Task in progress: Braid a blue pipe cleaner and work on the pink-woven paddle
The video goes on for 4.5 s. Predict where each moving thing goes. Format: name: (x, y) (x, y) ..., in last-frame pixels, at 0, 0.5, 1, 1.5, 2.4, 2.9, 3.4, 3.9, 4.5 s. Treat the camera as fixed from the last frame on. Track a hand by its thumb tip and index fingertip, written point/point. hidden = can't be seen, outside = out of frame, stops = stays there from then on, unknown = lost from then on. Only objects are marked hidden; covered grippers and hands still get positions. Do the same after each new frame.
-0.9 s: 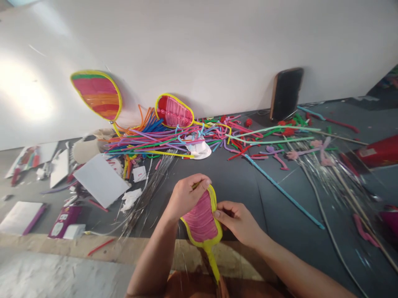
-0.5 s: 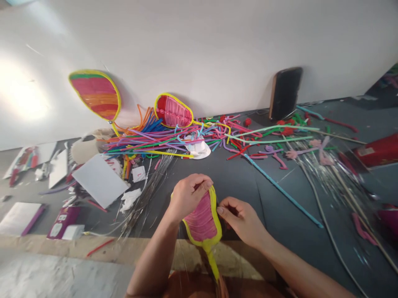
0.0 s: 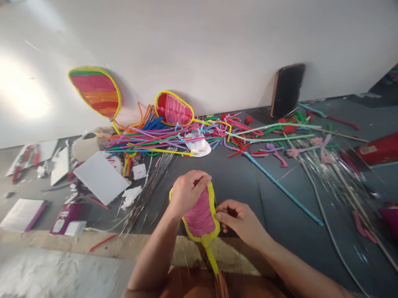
right hand: (215, 214)/(217, 214) (214, 217)/(207, 214) (215, 216)/(211, 212) (220, 213)/(212, 210) (218, 186)/(212, 186) (218, 203)/(211, 197) (218, 218)/(208, 205) (215, 220)/(207, 206) (216, 232)/(207, 205)

